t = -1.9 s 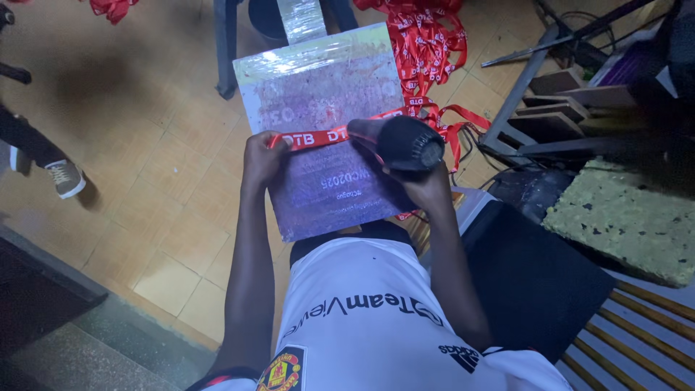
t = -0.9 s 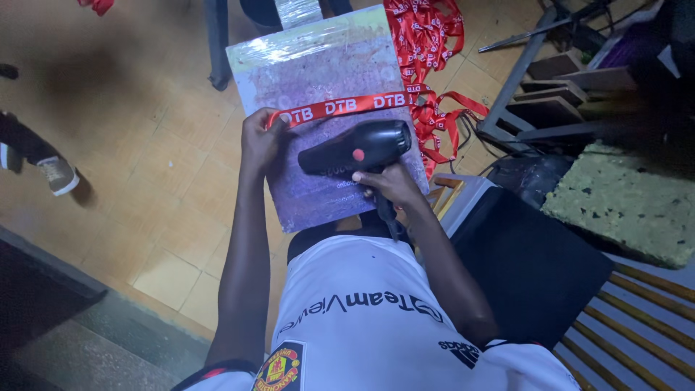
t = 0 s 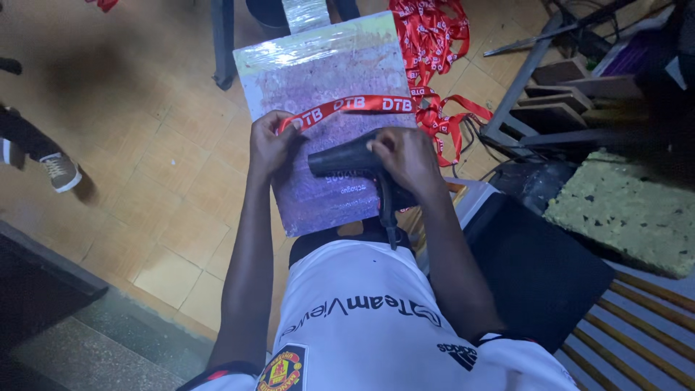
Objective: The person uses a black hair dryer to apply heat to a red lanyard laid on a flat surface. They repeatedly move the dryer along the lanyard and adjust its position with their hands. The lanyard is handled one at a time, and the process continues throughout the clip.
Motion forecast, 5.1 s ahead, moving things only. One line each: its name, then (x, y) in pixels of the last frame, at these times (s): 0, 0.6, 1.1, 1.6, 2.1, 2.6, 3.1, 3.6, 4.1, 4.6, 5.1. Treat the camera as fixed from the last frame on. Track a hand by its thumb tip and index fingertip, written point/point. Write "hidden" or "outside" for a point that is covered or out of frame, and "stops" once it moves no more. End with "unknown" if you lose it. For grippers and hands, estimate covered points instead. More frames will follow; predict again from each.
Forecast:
red lanyard with white DTB lettering: (349, 104) (333, 116) (330, 112) (330, 115) (334, 114) (335, 114) (336, 112) (338, 115) (338, 114) (341, 115) (344, 114)
left hand: (301, 125)/(298, 122) (287, 121)/(285, 118) (255, 116)/(253, 119) (234, 122)/(233, 120) (239, 120)/(242, 118) (255, 124)/(257, 122) (258, 126)/(258, 127) (259, 132)/(261, 131) (261, 132)/(262, 132) (261, 129)/(262, 129) (273, 126)/(263, 125)
right hand: (371, 143)/(375, 146) (366, 114)/(365, 110) (390, 99)/(387, 99) (408, 100)/(395, 102) (420, 93)/(407, 91) (413, 93)/(404, 90) (412, 88)/(408, 91) (416, 91)/(412, 93) (417, 86)/(418, 89) (421, 85)/(418, 85) (393, 124)/(401, 133)

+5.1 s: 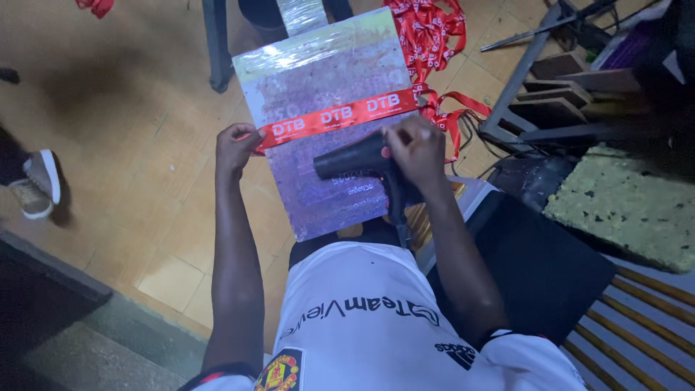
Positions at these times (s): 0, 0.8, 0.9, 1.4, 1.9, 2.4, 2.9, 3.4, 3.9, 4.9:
black hair dryer: (371, 155) (376, 143) (375, 138) (340, 125) (323, 131) (304, 133) (348, 129) (369, 120) (404, 113) (366, 125)
red lanyard with white DTB lettering: (338, 116) (338, 113) (336, 111) (278, 130) (287, 128) (274, 131) (298, 124) (311, 121) (314, 123) (311, 127)
left hand: (266, 131)/(257, 130) (266, 127)/(257, 128) (266, 127)/(257, 128) (264, 129)/(259, 129) (254, 130)/(255, 133) (250, 130)/(254, 135) (259, 131)/(253, 132) (256, 133)/(253, 133) (241, 140)/(240, 139) (259, 141)/(256, 140)
right hand: (384, 127)/(392, 136) (376, 177)/(387, 176) (381, 172)/(389, 170) (315, 160)/(329, 147) (316, 164)/(335, 154) (302, 165)/(317, 153) (333, 163)/(354, 142) (349, 151)/(376, 130) (387, 144)/(406, 135) (359, 157)/(372, 139)

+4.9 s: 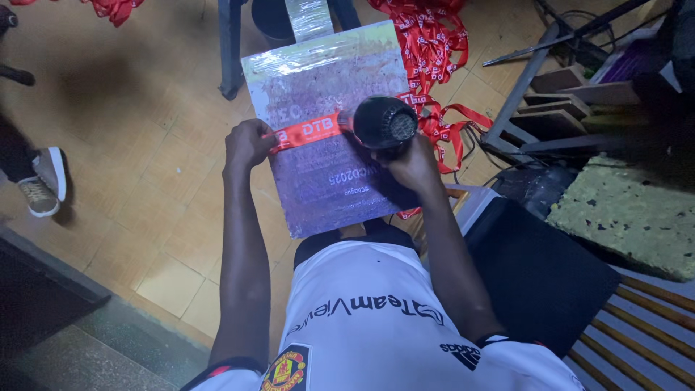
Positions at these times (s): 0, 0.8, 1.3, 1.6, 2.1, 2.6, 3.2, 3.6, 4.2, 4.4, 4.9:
black hair dryer: (381, 124) (370, 124) (402, 114) (404, 109) (388, 125) (394, 128) (406, 113) (412, 111) (407, 110) (405, 121) (399, 113)
red lanyard with white DTB lettering: (326, 127) (320, 128) (333, 122) (336, 122) (337, 122) (345, 118) (338, 121) (334, 121) (338, 121) (340, 118) (333, 121)
left hand: (276, 139)/(272, 138) (291, 138)/(285, 137) (278, 139)/(272, 137) (276, 137)/(273, 136) (291, 133)/(288, 131) (297, 134)/(294, 132) (285, 137)/(281, 136) (269, 142)/(267, 142) (283, 139)/(280, 138) (283, 141)/(279, 139) (269, 141)/(266, 141)
right hand: (375, 153)/(388, 136) (363, 152)/(377, 135) (390, 143)/(407, 134) (395, 136)/(408, 133) (382, 155)/(396, 136) (386, 159)/(404, 135) (393, 144)/(413, 134) (395, 140)/(416, 124) (397, 138)/(415, 126) (399, 154)/(412, 136) (388, 146)/(404, 125)

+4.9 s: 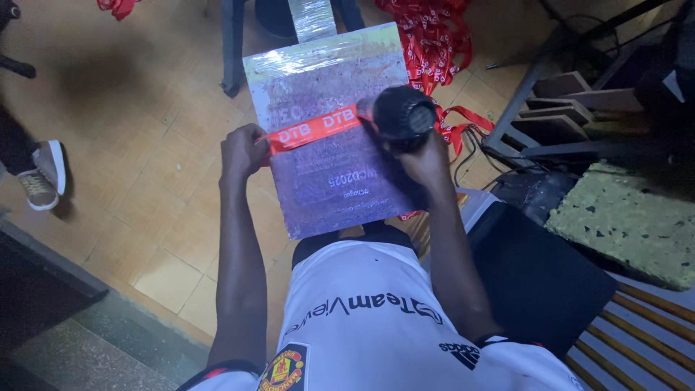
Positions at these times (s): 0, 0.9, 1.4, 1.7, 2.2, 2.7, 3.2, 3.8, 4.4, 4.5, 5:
black hair dryer: (400, 116) (399, 122) (403, 112) (381, 117) (381, 127) (398, 111) (396, 109) (377, 122) (373, 128) (385, 118) (393, 116)
left hand: (269, 141)/(266, 141) (279, 141)/(276, 139) (273, 147)/(270, 145) (299, 138)/(292, 136) (279, 146)/(275, 146) (269, 146)/(270, 148) (298, 140)/(296, 143) (297, 142)/(295, 144) (297, 139)/(297, 142) (291, 144)/(291, 145) (292, 142)/(290, 144)
right hand: (388, 149)/(405, 127) (386, 148)/(406, 131) (390, 141)/(411, 123) (373, 148)/(393, 126) (379, 159)/(388, 137) (383, 139)/(399, 125) (380, 138)/(406, 119) (375, 152)/(388, 133) (369, 160)/(384, 139) (374, 147)/(391, 130) (376, 140)/(401, 122)

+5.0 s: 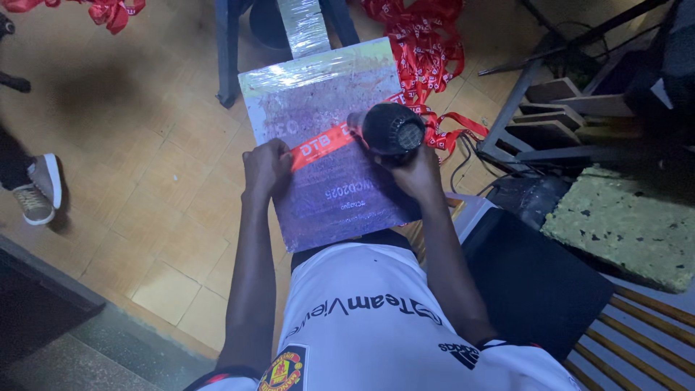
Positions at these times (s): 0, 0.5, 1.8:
black hair dryer: (389, 130) (386, 141) (411, 120)
left hand: (290, 155)/(287, 157) (283, 149)/(280, 156) (278, 157)/(273, 161)
right hand: (373, 154)/(397, 136) (379, 168)/(396, 147) (396, 149)/(417, 139)

